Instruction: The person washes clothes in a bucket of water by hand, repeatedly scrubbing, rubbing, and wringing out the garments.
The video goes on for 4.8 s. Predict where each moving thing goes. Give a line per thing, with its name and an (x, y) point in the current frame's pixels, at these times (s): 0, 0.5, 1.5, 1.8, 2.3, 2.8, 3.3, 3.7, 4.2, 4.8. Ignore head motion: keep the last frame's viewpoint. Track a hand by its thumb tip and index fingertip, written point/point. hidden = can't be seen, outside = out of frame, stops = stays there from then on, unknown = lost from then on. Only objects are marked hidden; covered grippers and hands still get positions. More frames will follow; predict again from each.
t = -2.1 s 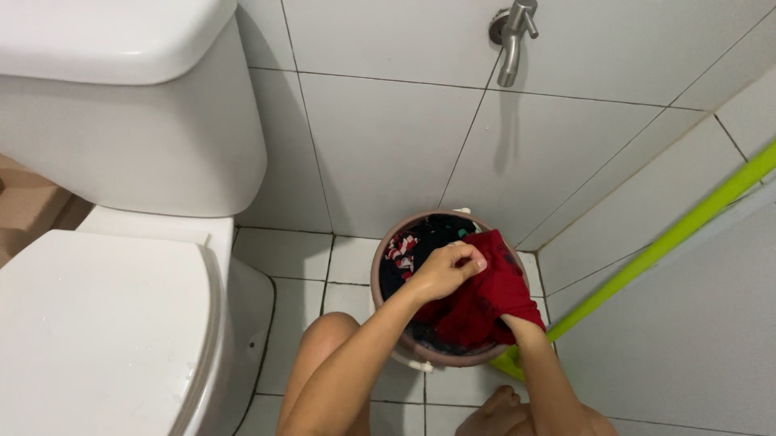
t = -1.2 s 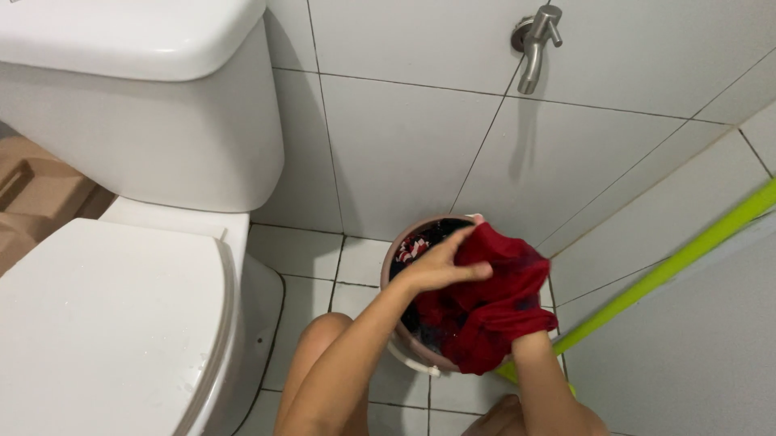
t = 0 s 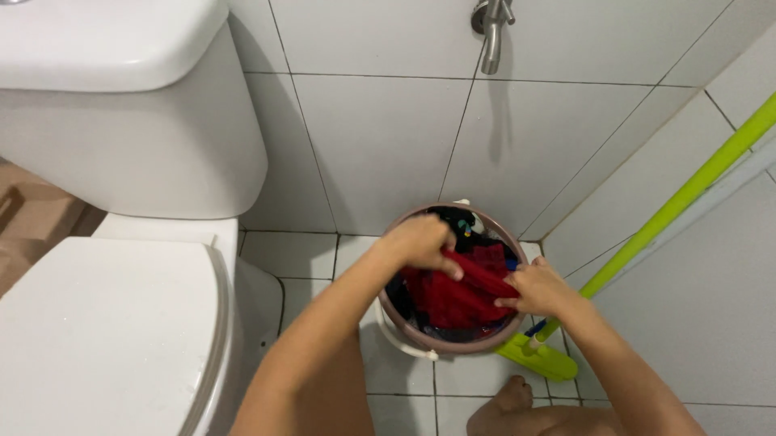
red garment with dark print: (463, 288) (457, 292) (461, 290) (462, 262) (461, 293) (468, 289) (480, 243) (475, 224) (443, 268) (470, 263)
left hand: (455, 279)/(446, 250) (445, 317)/(445, 294) (429, 299)/(423, 284) (432, 227)/(436, 221) (487, 224)/(477, 234) (488, 244)/(479, 243) (470, 267)/(462, 194) (434, 194)/(442, 184) (523, 235)/(504, 238) (451, 248)/(462, 220)
right hand: (499, 304)/(508, 288) (475, 320)/(475, 310) (490, 288)/(481, 282) (532, 224)/(502, 224) (480, 235)/(460, 235) (465, 234)/(452, 236) (520, 157)/(501, 171) (550, 202)/(558, 173) (517, 244)/(499, 243) (502, 215)/(484, 222)

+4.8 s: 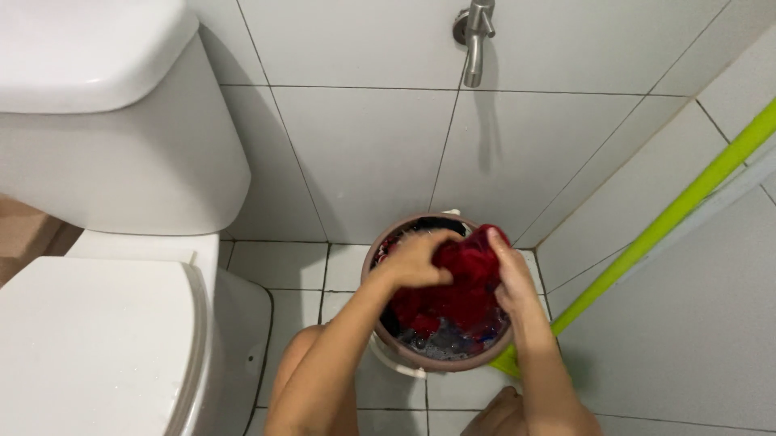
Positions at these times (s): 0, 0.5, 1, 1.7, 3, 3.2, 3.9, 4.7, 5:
red garment with dark print: (461, 285) (467, 259) (463, 255) (432, 296) (453, 267) (467, 277) (452, 311) (472, 280) (430, 289)
left hand: (441, 268)/(452, 240) (428, 230)/(433, 221) (410, 187)/(420, 179) (492, 276)/(479, 278) (422, 206)/(423, 187) (457, 213)/(451, 206) (474, 234)/(469, 237) (439, 255)/(436, 257) (501, 262)/(493, 261)
right hand: (494, 233)/(475, 239) (534, 245)/(537, 231) (507, 264)/(500, 253) (487, 256)/(473, 257) (492, 274)/(488, 256) (511, 242)/(482, 235) (475, 260)/(460, 262) (555, 241)/(542, 234) (501, 259)/(483, 251)

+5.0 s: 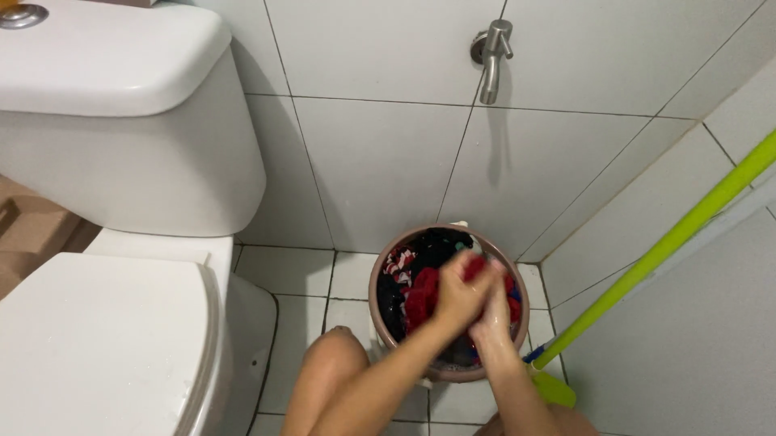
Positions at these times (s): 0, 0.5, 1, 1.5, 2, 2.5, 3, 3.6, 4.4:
red garment with dark print: (430, 294) (439, 294) (497, 292) (482, 302) (477, 265) (437, 293) (482, 296) (484, 252) (540, 248)
left hand: (499, 268)/(492, 267) (502, 293)/(495, 294) (447, 306)/(461, 289) (448, 286)/(433, 265) (454, 218)/(456, 208) (498, 255)/(490, 263) (525, 274)/(527, 200) (562, 190)/(551, 167) (473, 259)/(486, 214)
right hand: (499, 267)/(482, 260) (492, 266)/(480, 260) (525, 232)/(529, 216) (520, 290)/(525, 271) (540, 246)/(533, 236) (504, 258)/(499, 257) (537, 223)/(519, 230) (499, 302)/(505, 245) (654, 120)/(628, 129)

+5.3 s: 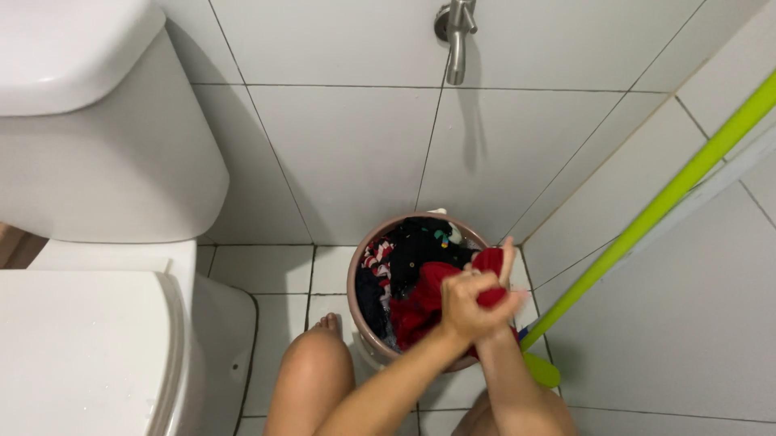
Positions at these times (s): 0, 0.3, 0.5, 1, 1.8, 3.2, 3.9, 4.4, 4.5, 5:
red garment with dark print: (434, 300) (428, 299) (445, 323) (455, 305) (434, 309) (441, 299) (451, 297) (426, 303) (439, 315) (438, 323)
left hand: (504, 277)/(489, 264) (480, 249)/(472, 245) (466, 243)/(454, 247) (444, 300)/(442, 273) (513, 292)/(493, 286) (438, 280)/(452, 251) (496, 271)/(471, 252) (489, 273)/(473, 270) (484, 263)/(470, 262) (480, 289)/(467, 279)
right hand: (511, 244)/(488, 252) (481, 243)/(467, 242) (470, 239)/(458, 235) (463, 267)/(463, 256) (508, 241)/(491, 259) (481, 293)/(482, 273) (523, 260)/(501, 257) (483, 267)/(466, 271) (475, 265)/(460, 267) (459, 260)/(447, 268)

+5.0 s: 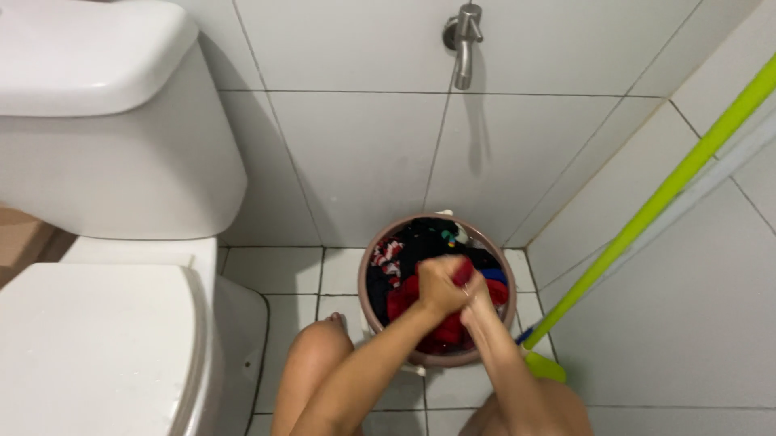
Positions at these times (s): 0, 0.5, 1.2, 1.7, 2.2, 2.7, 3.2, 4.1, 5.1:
red garment with dark print: (443, 317) (449, 287) (453, 280) (448, 292) (444, 291) (440, 284) (457, 302) (448, 274) (451, 308)
left hand: (484, 282)/(472, 273) (422, 264)/(405, 233) (433, 241)/(443, 246) (440, 280)/(424, 245) (516, 289)/(497, 265) (497, 273)/(486, 273) (444, 300)/(451, 253) (406, 203)/(410, 188) (469, 243)/(470, 236)
right hand: (463, 259)/(451, 267) (488, 275)/(515, 275) (455, 292)/(456, 303) (473, 275)/(457, 271) (509, 252)/(481, 254) (494, 274)/(476, 266) (468, 270)/(465, 298) (504, 274)/(492, 247) (482, 241)/(472, 236)

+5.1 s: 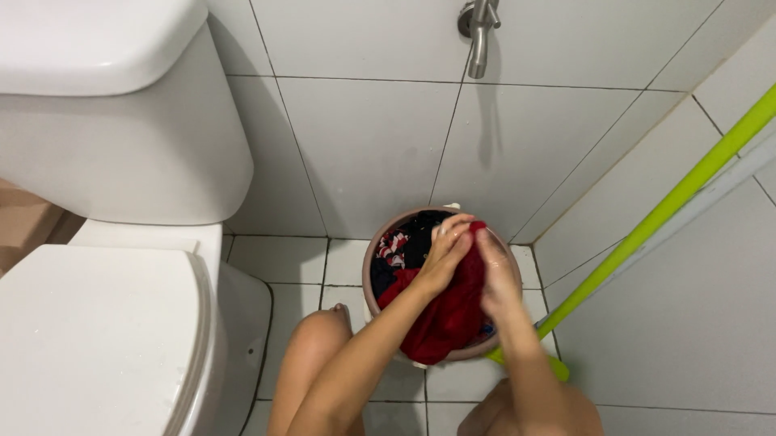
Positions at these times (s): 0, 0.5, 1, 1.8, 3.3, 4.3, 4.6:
red garment with dark print: (451, 303) (479, 273) (452, 263) (466, 286) (509, 164) (466, 274) (422, 279)
left hand: (471, 238)/(472, 231) (414, 260)/(412, 258) (503, 271)/(491, 267) (442, 298)/(404, 264) (418, 84)/(431, 76) (464, 220)/(456, 214) (495, 253)/(493, 255)
right hand: (484, 237)/(474, 231) (585, 241)/(587, 229) (500, 253)/(493, 249) (491, 283)/(520, 276) (667, 47)/(643, 55) (520, 245)/(489, 241) (485, 255)/(469, 260)

